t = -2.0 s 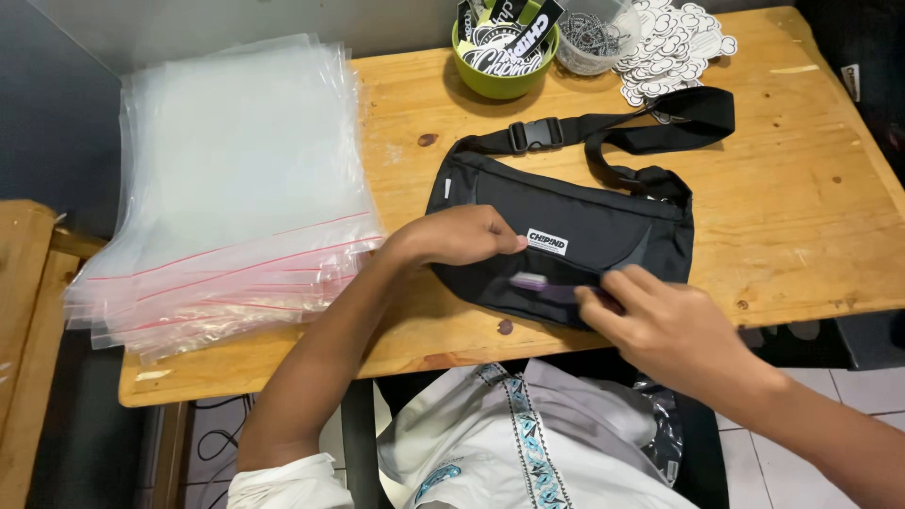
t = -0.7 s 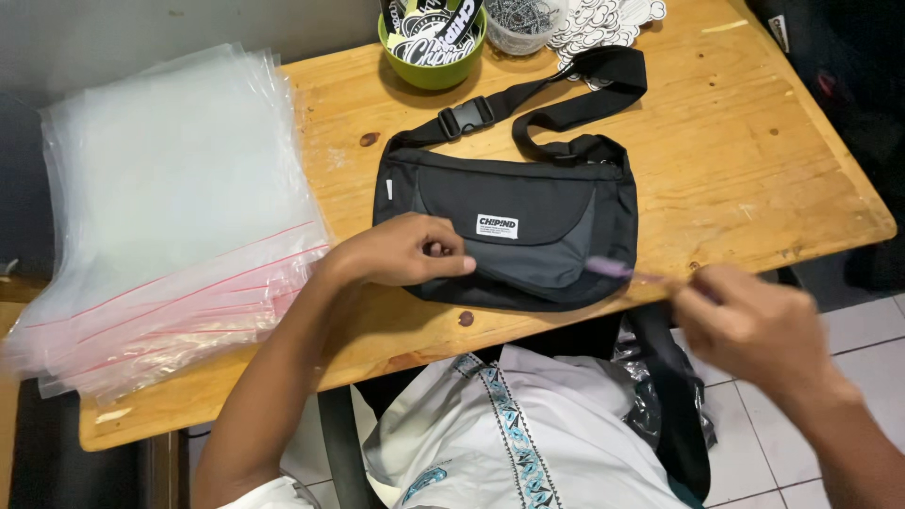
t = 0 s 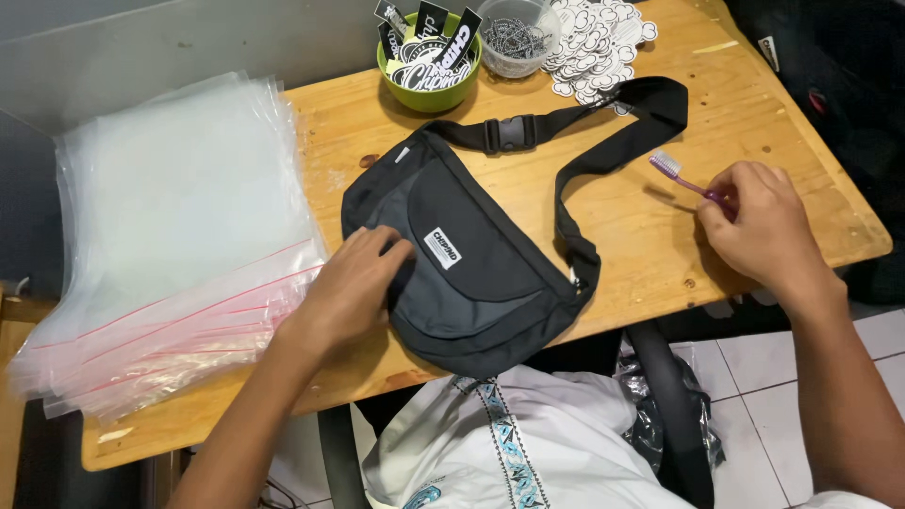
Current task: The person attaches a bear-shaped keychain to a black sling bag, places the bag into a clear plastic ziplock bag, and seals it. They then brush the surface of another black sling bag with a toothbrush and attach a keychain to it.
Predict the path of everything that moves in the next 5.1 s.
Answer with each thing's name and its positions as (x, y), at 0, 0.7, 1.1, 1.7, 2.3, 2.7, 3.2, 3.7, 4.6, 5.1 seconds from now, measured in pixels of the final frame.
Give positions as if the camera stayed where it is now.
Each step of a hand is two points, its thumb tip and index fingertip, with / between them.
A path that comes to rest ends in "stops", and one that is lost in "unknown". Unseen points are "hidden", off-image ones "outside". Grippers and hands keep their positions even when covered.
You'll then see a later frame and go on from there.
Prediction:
black sling bag: (460, 257) (466, 257) (473, 247) (475, 249) (476, 252) (480, 245) (451, 204) (424, 191) (445, 199) (449, 206)
purple toothbrush: (704, 192) (723, 147) (723, 147) (723, 147) (723, 147) (723, 147) (723, 147) (723, 147) (695, 153) (676, 101)
left hand: (375, 293)/(407, 262) (506, 171)/(505, 142) (523, 142)/(534, 88) (504, 83)/(508, 67) (539, 130)/(520, 88) (532, 362)/(545, 307) (453, 296)/(444, 280) (410, 296)/(408, 256) (500, 295)/(488, 230) (473, 304)/(462, 257)
right hand: (709, 204)/(717, 200) (604, 139)/(602, 117) (544, 126)/(536, 77) (551, 119)/(541, 118) (539, 142)/(544, 109) (614, 161)/(624, 148) (629, 147)/(645, 160) (539, 191)/(528, 157) (671, 163)/(697, 179) (545, 238)/(508, 219)

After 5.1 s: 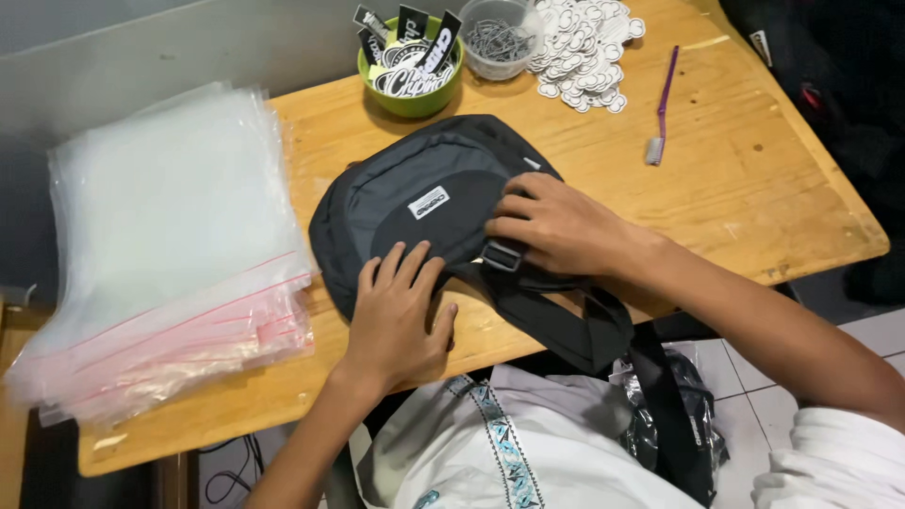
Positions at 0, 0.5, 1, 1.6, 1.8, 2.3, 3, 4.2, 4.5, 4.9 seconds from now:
black sling bag: (428, 212) (466, 179) (451, 183) (474, 176) (480, 167) (450, 185) (463, 175) (485, 179) (495, 171) (492, 163)
left hand: (454, 310)/(442, 263) (453, 220)/(459, 196) (544, 207)/(544, 223) (474, 240)/(485, 240) (457, 230)/(466, 209) (530, 199)/(528, 218) (478, 232)/(480, 195) (474, 204)/(473, 205) (484, 200)/(485, 207) (490, 214)/(507, 204)
right hand: (527, 242)/(488, 224) (576, 201)/(570, 160) (544, 132)/(531, 123) (502, 231)/(505, 202) (525, 194)/(534, 173) (570, 154)/(566, 143) (501, 237)/(500, 199) (521, 222)/(514, 218) (523, 212)/(522, 223) (526, 222)/(527, 223)

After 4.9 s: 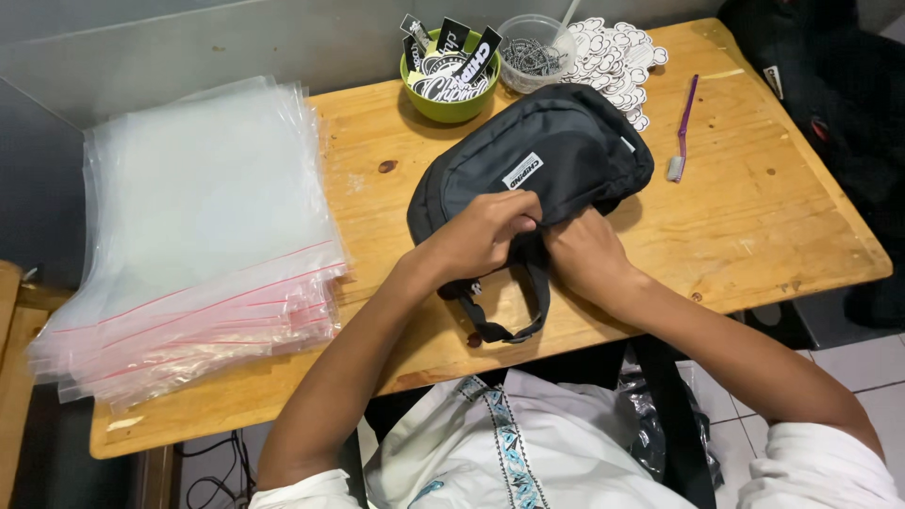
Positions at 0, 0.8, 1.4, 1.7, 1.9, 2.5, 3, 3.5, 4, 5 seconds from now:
black sling bag: (529, 173) (549, 189) (550, 193) (546, 199) (542, 196) (539, 199) (527, 220) (523, 228) (512, 235) (509, 232)
purple toothbrush: (684, 127) (684, 127) (684, 127) (684, 127) (684, 127) (684, 127) (684, 127) (684, 127) (684, 127) (502, 158)
left hand: (529, 218)/(547, 210) (511, 282)/(495, 231) (492, 268)/(475, 227) (468, 259)/(460, 230) (454, 249)/(453, 220) (435, 240)/(450, 191) (534, 239)/(515, 186) (500, 240)/(482, 196) (462, 226)/(462, 189) (450, 242)/(441, 202)
right hand: (553, 232)/(554, 233) (533, 240)/(545, 233) (601, 252)/(602, 221) (617, 260)/(610, 222) (595, 254)/(590, 221) (559, 299)/(560, 247) (529, 279)/(527, 209) (504, 267)/(529, 210) (699, 148)/(682, 123) (515, 169)/(513, 161)

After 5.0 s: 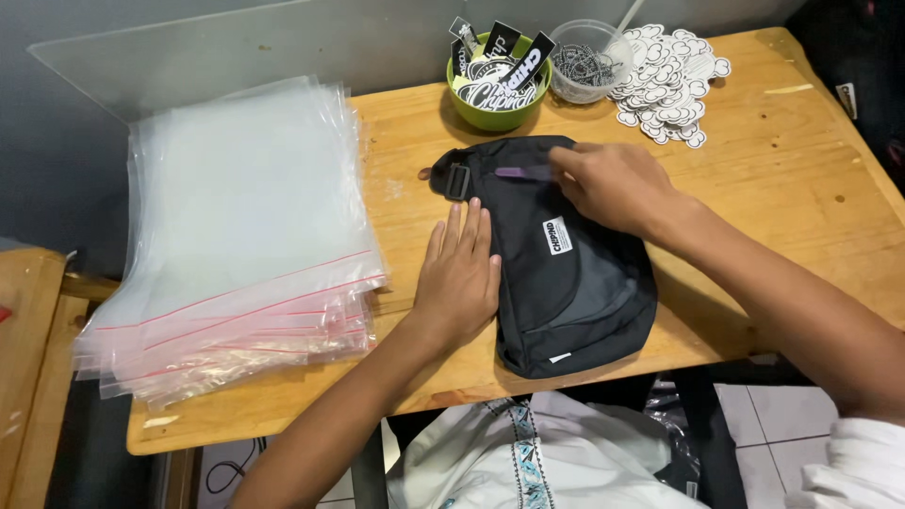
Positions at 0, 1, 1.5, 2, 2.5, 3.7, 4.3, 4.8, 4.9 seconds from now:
black sling bag: (557, 252) (559, 255) (556, 252) (556, 253) (557, 259) (518, 268) (542, 268) stops
purple toothbrush: (554, 174) (641, 342) (645, 253) (583, 143) (600, 173) (765, 216) (754, 181) (763, 176) (763, 176)
left hand: (495, 259)/(486, 216) (536, 294)/(534, 233) (536, 295)/(547, 245) (536, 295)/(546, 246) (534, 299)/(545, 249) (519, 326)/(538, 289) (571, 270)/(549, 268) (564, 111)/(560, 100) (552, 100)/(548, 89)
right hand: (567, 186)/(565, 177) (663, 350)/(657, 344) (663, 260)/(669, 259) (588, 167)/(594, 154) (607, 178)/(614, 168) (779, 222)/(767, 221) (735, 190)/(740, 168) (610, 66)/(598, 61) (597, 66)/(586, 54)

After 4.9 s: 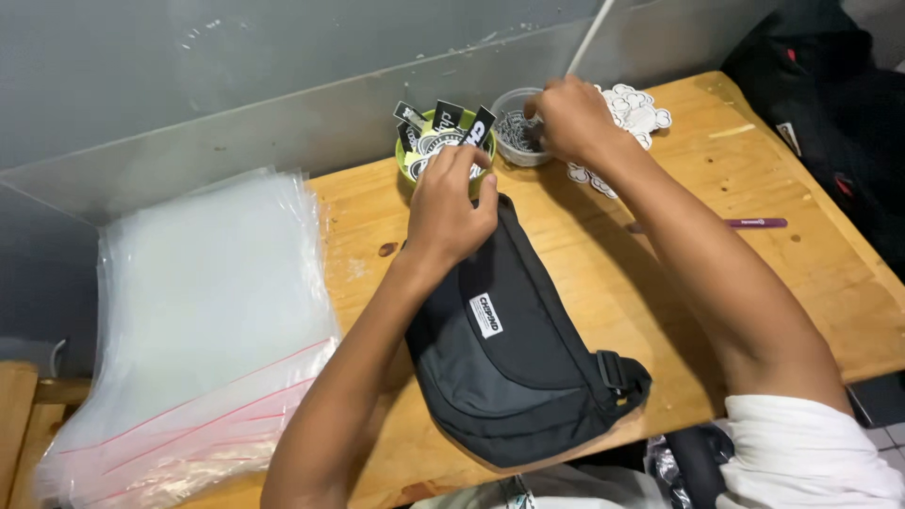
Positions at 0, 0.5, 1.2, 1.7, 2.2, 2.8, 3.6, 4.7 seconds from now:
brown and white bear keychain tag: hidden hidden hidden (625, 110) (484, 263) (484, 316) (478, 303) (481, 307)
small metal ball chain: hidden (548, 94) hidden hidden hidden (505, 276) (511, 288) (509, 288)
left hand: (490, 180)/(485, 170) (449, 168)/(453, 156) (567, 189)/(569, 179) (573, 218)/(576, 213) (414, 240)/(476, 267) (476, 309)/(463, 305) (460, 305)/(450, 302) (467, 307)/(453, 308)
right hand: (542, 129)/(531, 119) (548, 75)/(547, 76) (612, 134)/(632, 124) (627, 101)/(627, 111) (521, 249)/(523, 251) (520, 267)/(502, 261) (516, 285)/(515, 296) (515, 291)/(497, 281)

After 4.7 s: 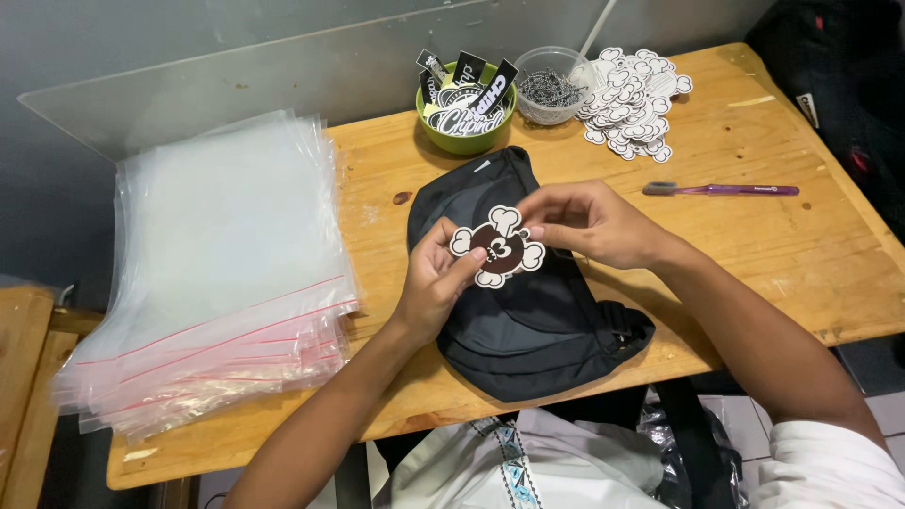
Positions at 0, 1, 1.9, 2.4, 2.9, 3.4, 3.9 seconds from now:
brown and white bear keychain tag: (496, 247) (501, 257) (500, 284) (514, 294) (534, 295) (488, 300) (505, 287)
small metal ball chain: (525, 229) (534, 236) (552, 270) (547, 286) (564, 282) (565, 301) (571, 275)
left hand: (482, 247)/(467, 248) (490, 257)/(473, 256) (490, 282)/(500, 252) (515, 300)/(529, 273) (563, 276)/(559, 279) (557, 280)/(559, 279) (556, 281)/(559, 288)
right hand: (531, 232)/(513, 222) (544, 209)/(541, 210) (578, 250)/(575, 246) (561, 263)/(559, 264) (564, 265)/(563, 265) (567, 266)/(568, 261) (588, 264)/(584, 263)

